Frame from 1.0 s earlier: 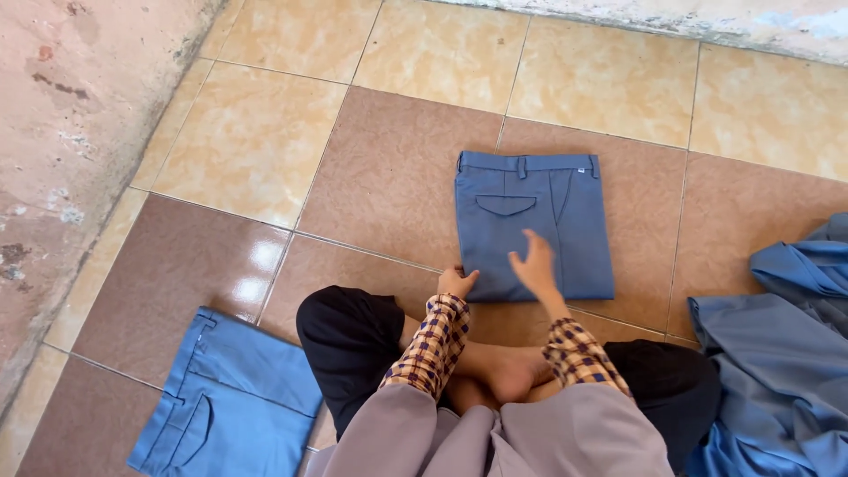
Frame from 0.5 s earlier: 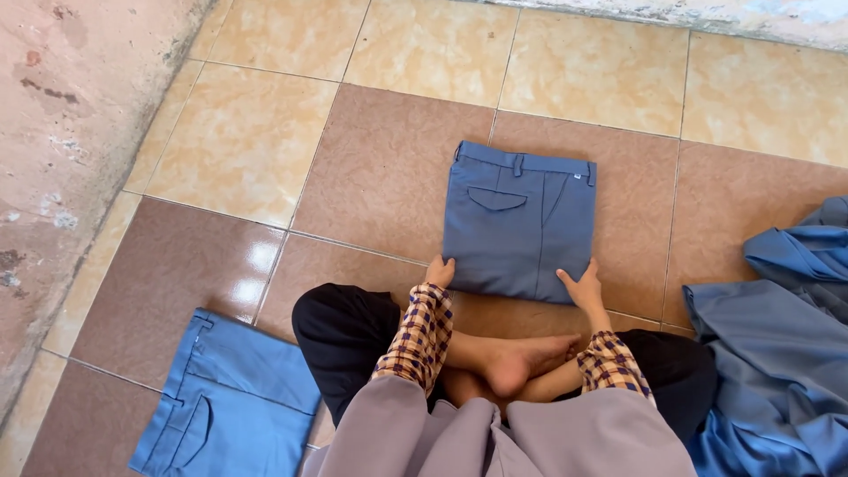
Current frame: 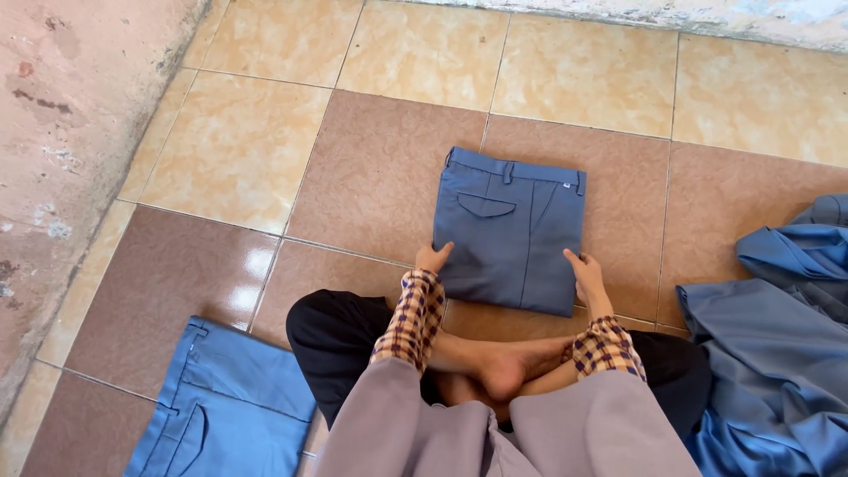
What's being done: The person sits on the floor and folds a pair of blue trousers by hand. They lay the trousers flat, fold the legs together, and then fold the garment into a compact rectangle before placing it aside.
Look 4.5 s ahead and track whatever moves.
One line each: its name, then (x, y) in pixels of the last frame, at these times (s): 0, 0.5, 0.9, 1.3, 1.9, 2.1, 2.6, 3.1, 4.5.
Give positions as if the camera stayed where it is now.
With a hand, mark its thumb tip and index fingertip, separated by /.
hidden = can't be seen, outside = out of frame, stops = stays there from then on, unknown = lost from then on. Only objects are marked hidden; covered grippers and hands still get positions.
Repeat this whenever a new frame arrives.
folded blue trousers: (510, 232) (508, 233) (513, 236) (489, 223) (306, 248) (241, 307) (253, 389) (259, 398) (249, 400)
left hand: (453, 246)/(436, 245) (450, 230)/(436, 229) (459, 219)/(455, 229) (426, 217)/(428, 226) (229, 301)/(249, 311) (177, 387)/(198, 390) (235, 453)/(238, 462) outside unknown
right hand: (561, 248)/(578, 254) (558, 245)/(564, 246) (566, 233)/(565, 233) (550, 215)/(553, 231) (363, 209)/(365, 214) (293, 249)/(295, 253) (263, 350)/(263, 324) (310, 343)/(294, 326) (289, 389)/(277, 365)

